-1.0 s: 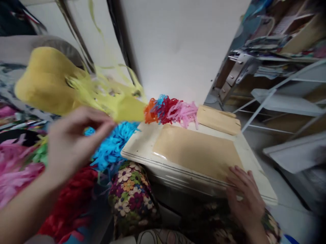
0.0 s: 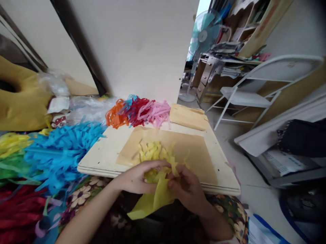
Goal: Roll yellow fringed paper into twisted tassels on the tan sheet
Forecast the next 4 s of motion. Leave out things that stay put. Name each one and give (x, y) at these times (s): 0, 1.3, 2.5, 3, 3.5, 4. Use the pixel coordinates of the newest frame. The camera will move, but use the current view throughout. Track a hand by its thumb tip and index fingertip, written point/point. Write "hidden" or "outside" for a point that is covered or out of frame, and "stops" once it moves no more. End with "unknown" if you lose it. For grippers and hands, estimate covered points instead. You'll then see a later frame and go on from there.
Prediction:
yellow fringed paper: (157, 186) (149, 171) (160, 214) (146, 210) (151, 186) (175, 163)
left hand: (162, 187)/(173, 169) (141, 149)/(140, 150) (138, 195)/(128, 188) (141, 169)/(134, 165) (131, 159)/(129, 155) (146, 196)/(172, 175)
right hand: (169, 181)/(172, 182) (184, 166)/(185, 155) unknown

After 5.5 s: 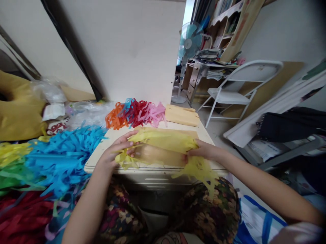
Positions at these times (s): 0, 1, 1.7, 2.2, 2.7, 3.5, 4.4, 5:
yellow fringed paper: (164, 140) (159, 143) (163, 150) (163, 155) (164, 159) (168, 159) stops
left hand: (135, 144)/(139, 132) (136, 144)/(131, 134) (162, 171)/(161, 157) (161, 172)/(162, 170) (162, 171)/(159, 174) stops
right hand: (187, 156)/(184, 159) (214, 154)/(209, 146) (167, 170)/(164, 160) (167, 181)/(162, 159) (164, 180)/(160, 156) (156, 143)/(163, 145) (153, 145)/(147, 142) (172, 143)/(177, 144)

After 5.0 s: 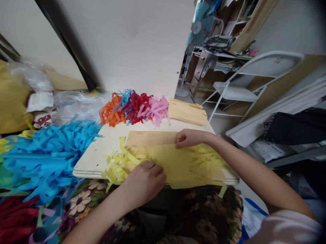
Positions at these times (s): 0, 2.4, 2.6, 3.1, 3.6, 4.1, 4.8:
yellow fringed paper: (172, 165) (167, 162) (167, 160) (168, 160) (170, 156) (166, 161) (167, 157)
left hand: (164, 180)/(162, 182) (164, 178)/(162, 176) (163, 175)/(161, 176) (163, 172)/(159, 177) (164, 164)/(159, 173) (163, 163)/(162, 166) (164, 149)/(160, 157)

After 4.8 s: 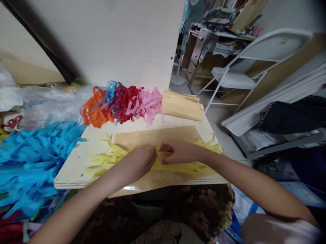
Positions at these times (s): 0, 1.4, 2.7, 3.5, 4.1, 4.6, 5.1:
yellow fringed paper: (159, 161) (163, 158) (163, 156) (164, 158) stops
left hand: (156, 153)/(152, 161) (150, 146)/(143, 153) (155, 151)/(154, 156) (160, 162)/(153, 159) (156, 166)/(154, 158) (155, 163)/(153, 156) (154, 168)/(150, 168)
right hand: (164, 162)/(160, 153) (178, 153)/(185, 159) (172, 153)/(170, 153) (173, 158)/(172, 154) (183, 161)/(180, 160) (182, 162)/(183, 163) (183, 167)/(177, 162)

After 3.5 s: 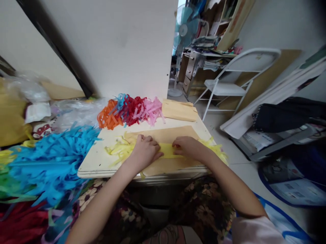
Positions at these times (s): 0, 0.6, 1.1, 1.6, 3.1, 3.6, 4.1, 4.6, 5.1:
yellow fringed paper: (167, 150) (168, 149) (168, 148) (168, 150) (165, 150) (170, 150) (169, 152) (171, 155) (173, 159)
left hand: (163, 152)/(157, 152) (160, 155)/(158, 150) (159, 153)/(157, 149) (158, 156)/(155, 158) (159, 153)/(158, 155) (171, 162)/(171, 153) (168, 174)/(163, 151) (169, 167)/(167, 168) (169, 172)/(169, 173)
right hand: (174, 150)/(173, 147) (182, 151)/(180, 151) (182, 151)/(182, 153) (183, 157)/(178, 154) (164, 167)/(170, 145) (164, 174)/(171, 151) (166, 176)/(174, 151) (172, 176)/(175, 156) (177, 170)/(175, 169)

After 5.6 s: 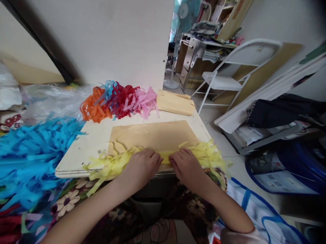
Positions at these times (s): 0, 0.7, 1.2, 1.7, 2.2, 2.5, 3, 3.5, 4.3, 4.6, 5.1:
yellow fringed paper: (166, 157) (166, 157) (166, 156) (163, 155) (163, 155) (162, 156) (155, 156) (157, 156) (169, 155) (172, 158) (166, 161)
left hand: (161, 158)/(156, 163) (155, 152)/(146, 156) (154, 152)/(146, 156) (155, 151)/(155, 151) (153, 155)/(155, 153) (149, 173)/(157, 156) (148, 174)/(153, 148) (155, 177)/(154, 154) (173, 186)/(167, 153) (167, 167)/(166, 157) (162, 165)/(159, 167)
right hand: (172, 159)/(170, 163) (175, 153)/(181, 154) (177, 153)/(181, 155) (173, 154)/(171, 154) (159, 173)/(160, 152) (141, 189)/(158, 150) (140, 183)/(159, 150) (150, 177)/(163, 149) (168, 170)/(177, 150) (168, 179)/(177, 151) (169, 164)/(169, 158)

